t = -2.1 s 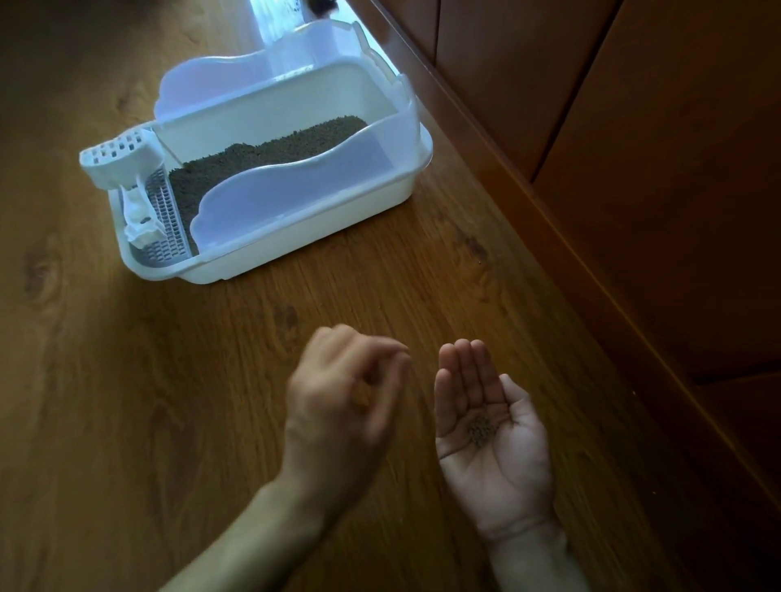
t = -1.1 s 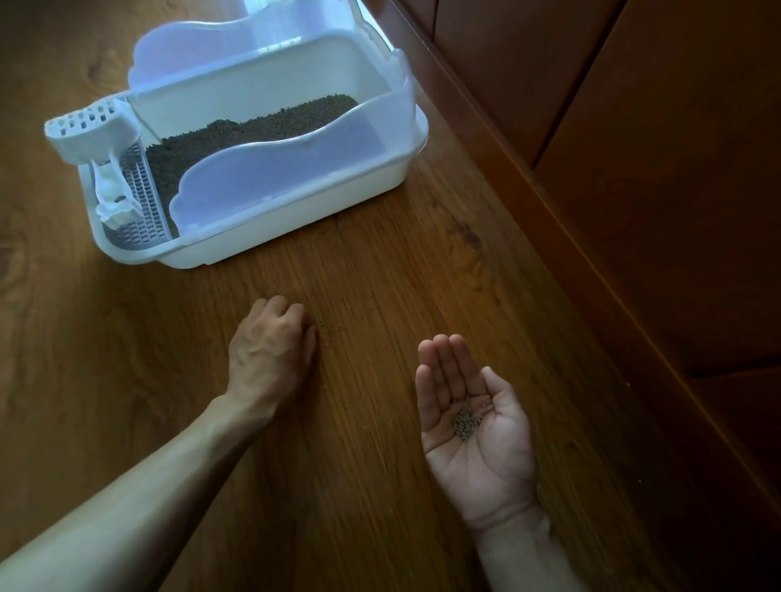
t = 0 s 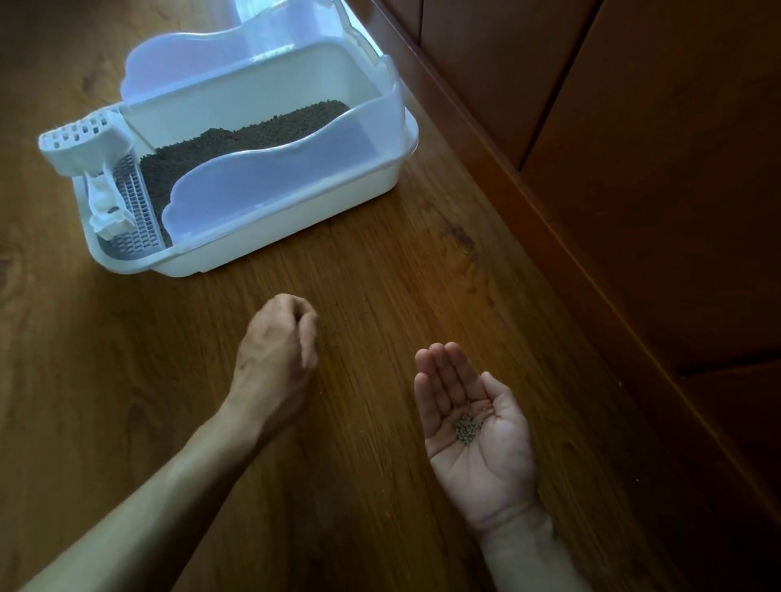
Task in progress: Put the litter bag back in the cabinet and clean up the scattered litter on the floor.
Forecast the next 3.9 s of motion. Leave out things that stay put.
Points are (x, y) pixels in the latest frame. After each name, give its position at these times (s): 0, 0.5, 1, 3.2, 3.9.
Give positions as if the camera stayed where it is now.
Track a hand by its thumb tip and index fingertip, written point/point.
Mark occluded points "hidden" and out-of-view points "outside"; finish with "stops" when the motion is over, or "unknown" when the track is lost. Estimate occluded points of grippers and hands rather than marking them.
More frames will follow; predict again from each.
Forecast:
left hand: (313, 313)/(319, 318) (447, 411)/(451, 415) (317, 336)/(318, 330) (375, 341)/(379, 332) (324, 336)/(319, 337)

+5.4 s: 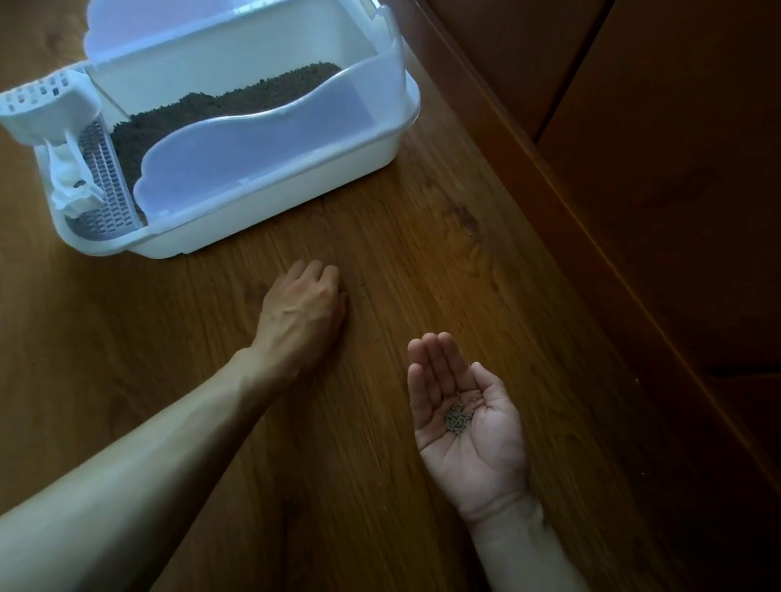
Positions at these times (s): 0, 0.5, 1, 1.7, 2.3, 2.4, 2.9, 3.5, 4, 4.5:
small pile of gray litter granules: (458, 419) (462, 419) (467, 420) (465, 426) (466, 430) (464, 432) (458, 427) (472, 433) stops

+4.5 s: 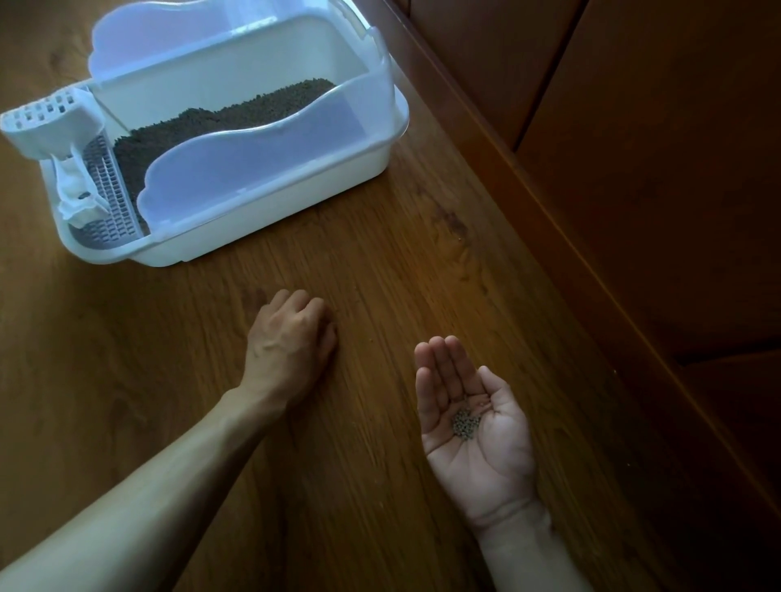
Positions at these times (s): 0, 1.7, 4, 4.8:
small pile of gray litter granules: (464, 424) (466, 417) (475, 413) (481, 411)
left hand: (328, 322)/(323, 321) (375, 382)/(382, 376) (357, 326)/(361, 323) (369, 337)/(365, 336)
right hand: (475, 366)/(437, 347) (473, 356)/(430, 333) (486, 351)/(442, 327) (493, 353)/(458, 332)

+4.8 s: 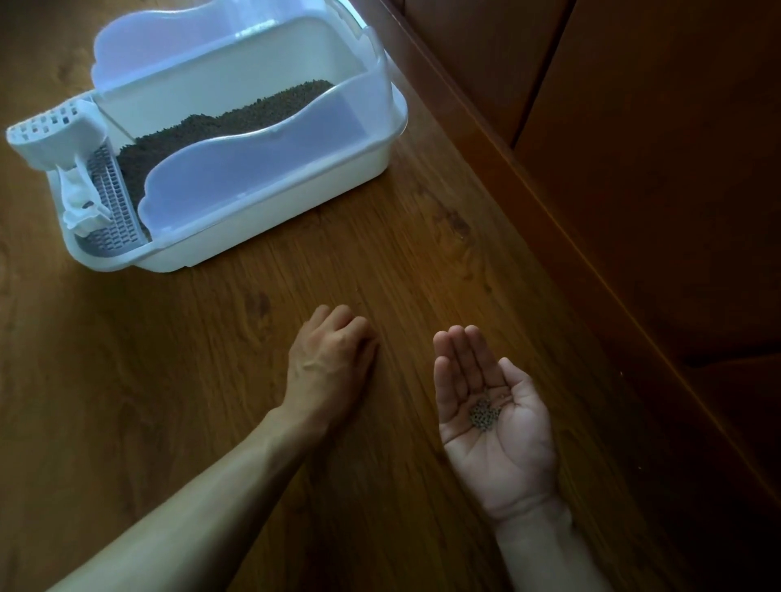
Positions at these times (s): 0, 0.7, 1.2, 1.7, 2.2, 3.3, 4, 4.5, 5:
small pile of gray litter granules: (483, 415) (470, 410) (466, 409) (467, 414) (469, 420) (472, 443) (474, 445) (467, 444) (477, 446)
left hand: (371, 339)/(367, 338) (356, 293)/(347, 293) (361, 282)/(349, 280) unknown
right hand: (496, 355)/(458, 335) (480, 355)/(445, 335) (476, 356)/(441, 336) unknown

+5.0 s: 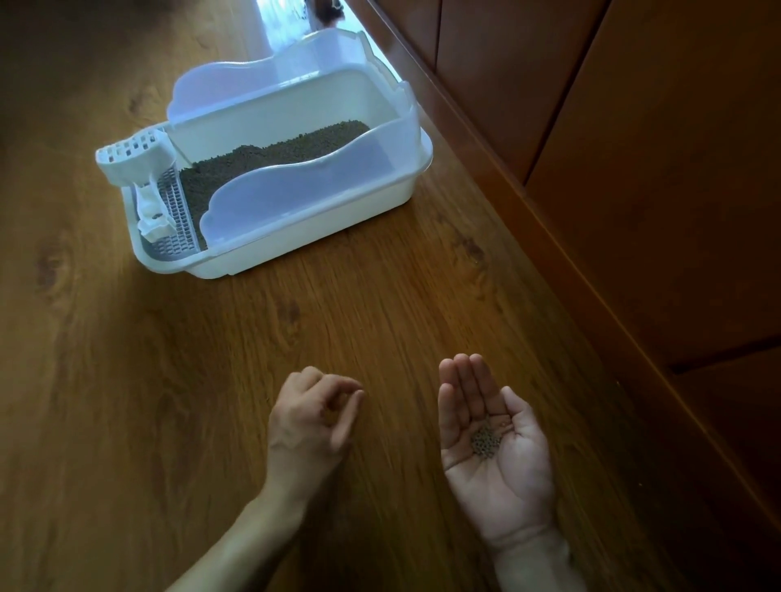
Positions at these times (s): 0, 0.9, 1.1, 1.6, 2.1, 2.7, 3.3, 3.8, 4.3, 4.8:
small pile of gray litter granules: (486, 442) (472, 440) (472, 439) (474, 437) (476, 434) (479, 424) (456, 421) (404, 421) (436, 428) (459, 432)
left hand: (356, 399)/(356, 390) (410, 386)/(405, 401) (490, 416)/(474, 426) unknown
right hand: (497, 385)/(466, 365) (483, 385)/(448, 364) unknown

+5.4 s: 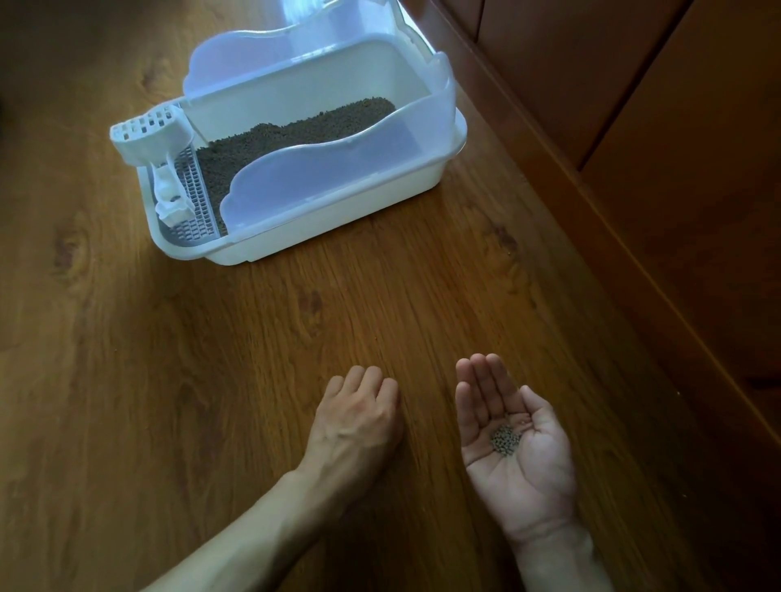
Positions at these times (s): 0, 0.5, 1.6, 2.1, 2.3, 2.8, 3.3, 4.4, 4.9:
small pile of gray litter granules: (505, 439) (496, 426) (495, 428) (509, 431) (515, 432) (531, 435) (525, 441) (491, 465) hidden
left hand: (396, 409)/(386, 403) (480, 410)/(479, 410) (443, 338)/(432, 360) unknown
right hand: (517, 383)/(483, 363) (499, 374)/(467, 354) (505, 371)/(473, 352) unknown

